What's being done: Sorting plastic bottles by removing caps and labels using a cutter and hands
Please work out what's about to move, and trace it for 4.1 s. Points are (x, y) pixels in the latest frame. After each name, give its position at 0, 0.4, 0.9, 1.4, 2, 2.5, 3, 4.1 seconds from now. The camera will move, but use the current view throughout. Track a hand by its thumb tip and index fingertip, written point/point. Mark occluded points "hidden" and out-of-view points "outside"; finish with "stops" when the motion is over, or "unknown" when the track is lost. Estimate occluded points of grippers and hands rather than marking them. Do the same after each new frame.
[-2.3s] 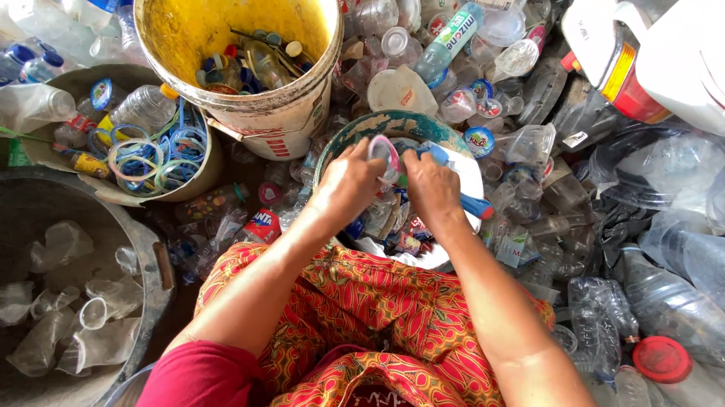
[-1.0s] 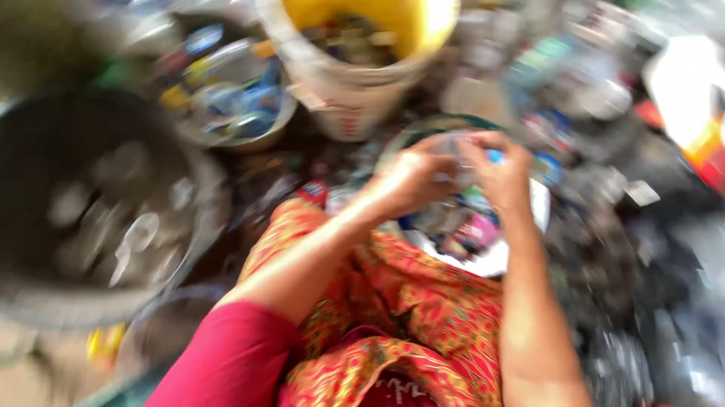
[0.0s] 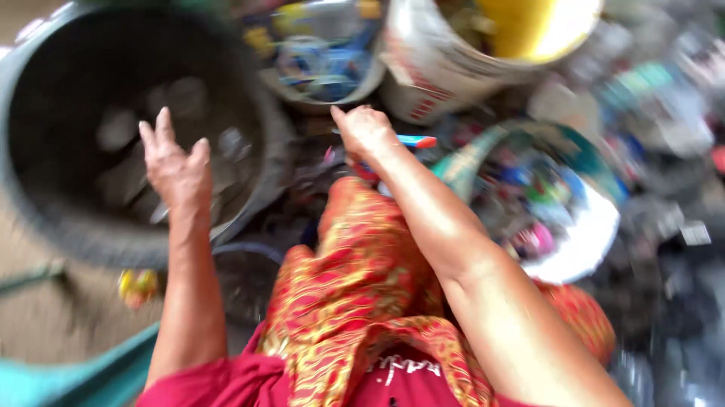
blue utility cutter with red end: (406, 141) (562, 160) (639, 209) (724, 209) (679, 180) (657, 166) hidden (611, 186)
large clear plastic cup: (693, 210) (693, 210) (640, 188) outside (409, 136) hidden hidden (411, 203)
clear Vit water cup: (632, 139) (632, 139) (632, 139) (632, 139) (632, 139) (632, 139) (616, 138) (591, 148)
red and white film lid: (638, 132) (638, 132) (638, 132) (638, 132) (638, 132) (638, 132) (628, 133) (591, 146)
left hand: (204, 147)/(165, 110) (551, 167)/(574, 139) (570, 206)/(580, 195) (604, 193)/(639, 127) (345, 138)/(326, 96) (426, 102)/(424, 57) (566, 187)/(570, 168) (570, 125)/(570, 130)
right hand: (351, 152)/(333, 113) (541, 164)/(540, 151) (628, 201)/(633, 205) (639, 200)/(639, 186) (513, 220)/(513, 194) (641, 166)/(640, 159) (610, 140)/(622, 137) (567, 162)/(586, 145)

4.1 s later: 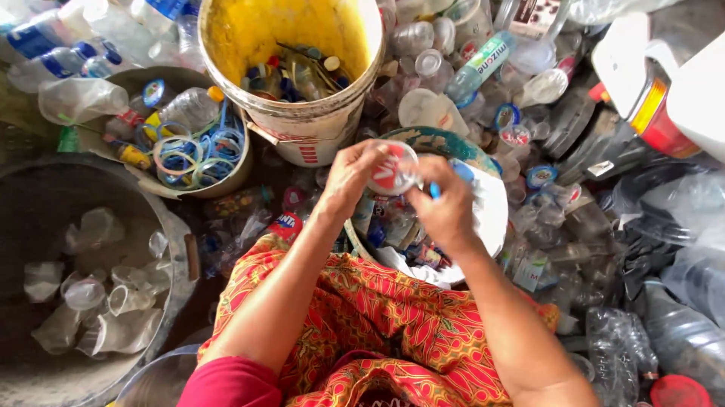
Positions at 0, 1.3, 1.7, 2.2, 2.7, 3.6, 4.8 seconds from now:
blue utility cutter with red end: (435, 190) (420, 227) (452, 221) (443, 167) (443, 181) (499, 177) (186, 248)
clear Vit water cup: (393, 168) (386, 145) (395, 154) (403, 159) (403, 157) (413, 157) (158, 248)
red and white film lid: (391, 167) (385, 140) (401, 152) (416, 148) (405, 169) (510, 136) hidden
left hand: (386, 148)/(395, 149) (383, 123)/(385, 117) (401, 190)/(398, 113) (392, 174)/(411, 133) (387, 169)/(400, 143) (416, 188)/(409, 182) (116, 271)/(107, 255)
right hand: (395, 181)/(396, 164) (399, 170)/(394, 173) (419, 169)/(409, 165) (417, 157)/(419, 152) (406, 163)/(406, 172) (501, 128)/(508, 127) (133, 238)/(121, 224)

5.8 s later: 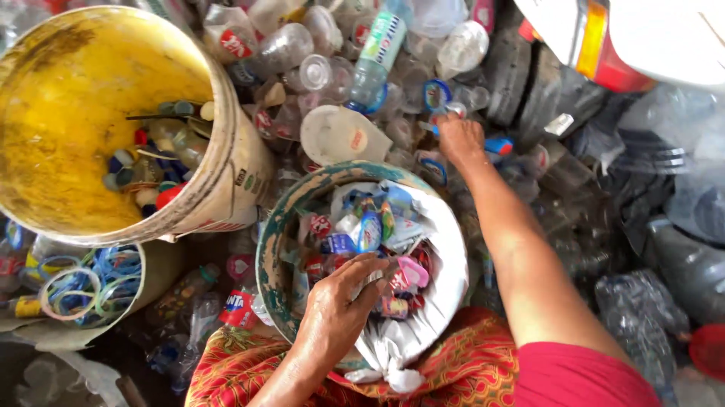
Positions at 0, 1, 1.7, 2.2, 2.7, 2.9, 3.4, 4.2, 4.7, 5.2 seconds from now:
blue utility cutter with red end: (467, 138) (327, 336) (316, 307) (341, 338) (364, 310) (345, 340) (375, 303) (377, 256) (358, 274) (412, 279)
clear water cup with torn red lid: (453, 115) outside outside outside outside (276, 357) (280, 332) (284, 315) (285, 309) (292, 281)
left hand: (381, 288)/(385, 266) (317, 401)/(215, 290) outside/(228, 308) (311, 387)/(302, 364) (303, 343)/(294, 308) (330, 333)/(318, 304) (338, 327)/(323, 315) (325, 311)/(311, 307) (330, 301)/(319, 293) (321, 287)/(312, 282)
right hand: (447, 130)/(445, 127) (300, 335)/(254, 349) (282, 350)/(282, 325) (310, 383)/(315, 364) (308, 312)/(319, 310) (290, 327)/(303, 326) (344, 257)/(353, 264) (365, 265)/(361, 254) (324, 280)/(326, 273) (359, 260)/(340, 252)

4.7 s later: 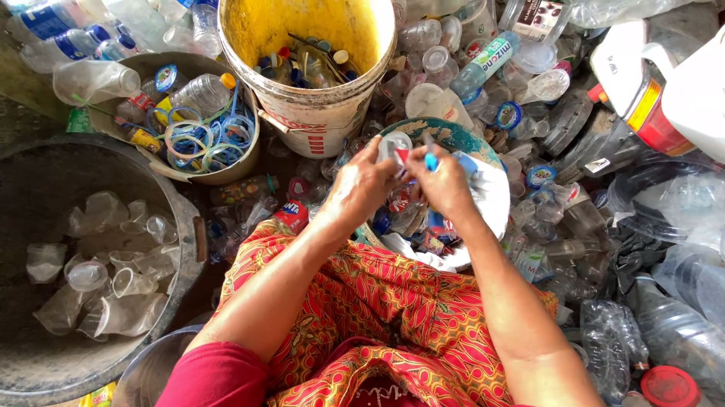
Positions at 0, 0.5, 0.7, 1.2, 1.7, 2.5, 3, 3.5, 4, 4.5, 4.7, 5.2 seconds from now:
blue utility cutter with red end: (432, 164) (455, 195) (450, 196) (455, 186) (418, 167) (464, 145) (412, 151) (157, 214) (283, 153) (438, 6) (451, 58) (445, 34)
clear water cup with torn red lid: (395, 151) (388, 150) (385, 146) (387, 164) (394, 163) (406, 192) (386, 181) (80, 228) hidden hidden hidden hidden
clear Rizki bottle: hidden hidden hidden hidden hidden hidden hidden hidden hidden outside (409, 1) (384, 100)
green bottle cap: hidden hidden hidden hidden hidden hidden hidden hidden hidden hidden outside (418, 46)
yellow Rizki label: hidden hidden hidden hidden hidden hidden hidden hidden hidden outside outside (383, 105)
left hand: (402, 180)/(394, 174) (389, 178)/(383, 173) (387, 174)/(378, 168) (389, 189)/(383, 185) (397, 190)/(388, 182) (412, 207)/(405, 200) (375, 176)/(393, 145) (77, 273)/(70, 262) (215, 177)/(216, 161) (409, 161)/(414, 153) (394, 133)/(382, 118) (386, 150)/(348, 89)
right hand: (408, 160)/(406, 160) (421, 170)/(410, 160) (417, 177)/(396, 162) (422, 161)/(409, 155) (405, 163)/(408, 153) (447, 147)/(447, 142) (390, 162)/(395, 151) (105, 215)/(102, 202) (251, 129)/(249, 129) (410, 2)/outside (429, 17)/(431, 24) (415, 20)/(425, 56)

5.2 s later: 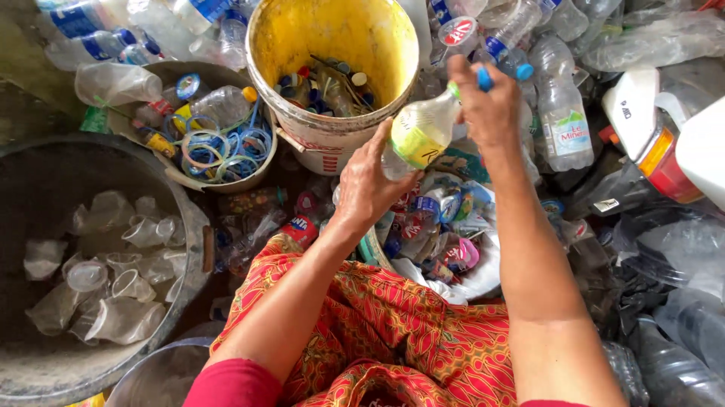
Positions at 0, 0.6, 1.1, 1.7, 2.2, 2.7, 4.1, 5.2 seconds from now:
blue utility cutter with red end: (484, 81) (385, 103) (381, 154) (360, 202) (375, 226) (386, 187) (469, 205) outside
clear Rizki bottle: (419, 133) (346, 163) (340, 202) (336, 182) (337, 187) (356, 203) (404, 189) outside
green bottle cap: (455, 88) (372, 72) (312, 129) stops
yellow Rizki label: (418, 138) (325, 140) (316, 198) (312, 193) (310, 197) (316, 207) (464, 189) (443, 304)
left hand: (415, 179)/(385, 121) (332, 165)/(328, 136) (330, 140)/(327, 143) (324, 130)/(317, 144) (324, 135)/(312, 141) (328, 145)/(328, 150) (358, 133)/(376, 134) outside
right hand: (460, 67)/(461, 98) (360, 72)/(348, 54) (350, 174)/(352, 156) (340, 193)/(345, 198) (354, 220)/(357, 224) (353, 179)/(364, 183) (465, 221)/(470, 221) outside

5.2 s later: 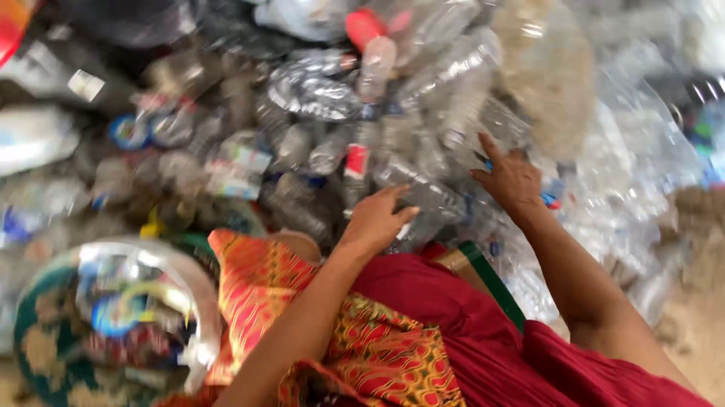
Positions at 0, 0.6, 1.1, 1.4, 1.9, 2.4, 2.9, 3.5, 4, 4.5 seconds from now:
blue utility cutter with red end: (515, 183) (224, 123) (2, 134) (8, 284) (90, 385) outside (137, 332) (28, 355) (140, 242) outside
large clear Le Minerale bottle: (28, 138) (28, 138) (1, 133) (27, 287) outside outside outside (14, 353) outside (37, 306)
Le Minerale label: outside outside outside outside outside outside outside outside (120, 319) (110, 395)
left hand: (416, 212)/(409, 189) (174, 241)/(161, 214) (14, 338)/(39, 307) outside outside outside outside outside outside outside
right hand: (472, 175)/(483, 134) (216, 140)/(209, 117) outside (74, 324)/outside outside/(36, 387) outside (98, 369)/(113, 344) (22, 381)/(6, 353) (112, 245)/(89, 254) outside

